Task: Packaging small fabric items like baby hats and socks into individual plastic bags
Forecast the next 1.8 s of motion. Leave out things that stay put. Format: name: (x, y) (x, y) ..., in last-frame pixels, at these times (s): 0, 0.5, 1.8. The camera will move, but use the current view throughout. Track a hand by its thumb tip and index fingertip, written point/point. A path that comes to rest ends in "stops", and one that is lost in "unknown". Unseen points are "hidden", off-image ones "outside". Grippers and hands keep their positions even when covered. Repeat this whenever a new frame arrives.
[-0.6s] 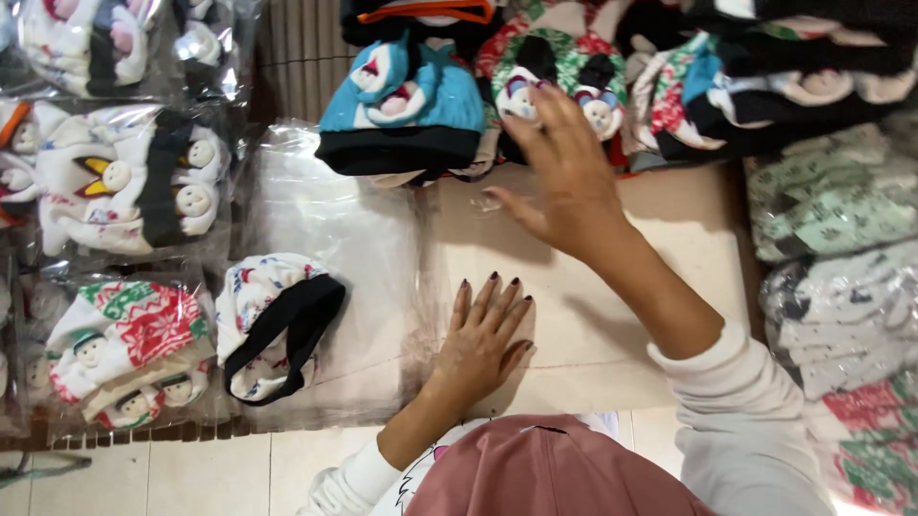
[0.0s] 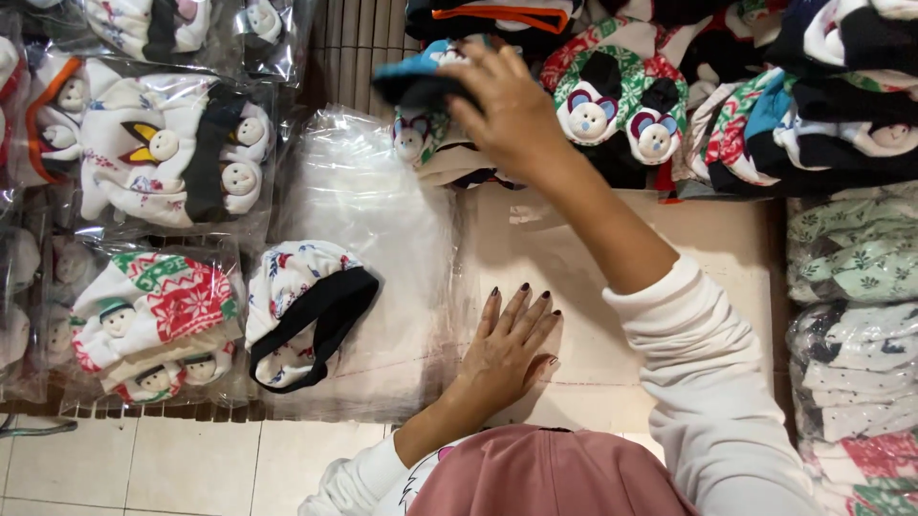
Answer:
blue baby hat set with black brim: (427, 77) (678, 129) (610, 289)
left hand: (552, 357)/(558, 314) (557, 351)/(557, 305) (535, 297)/(532, 263)
right hand: (451, 102)/(446, 63) (758, 151)/(776, 106) (711, 273)/(707, 267)

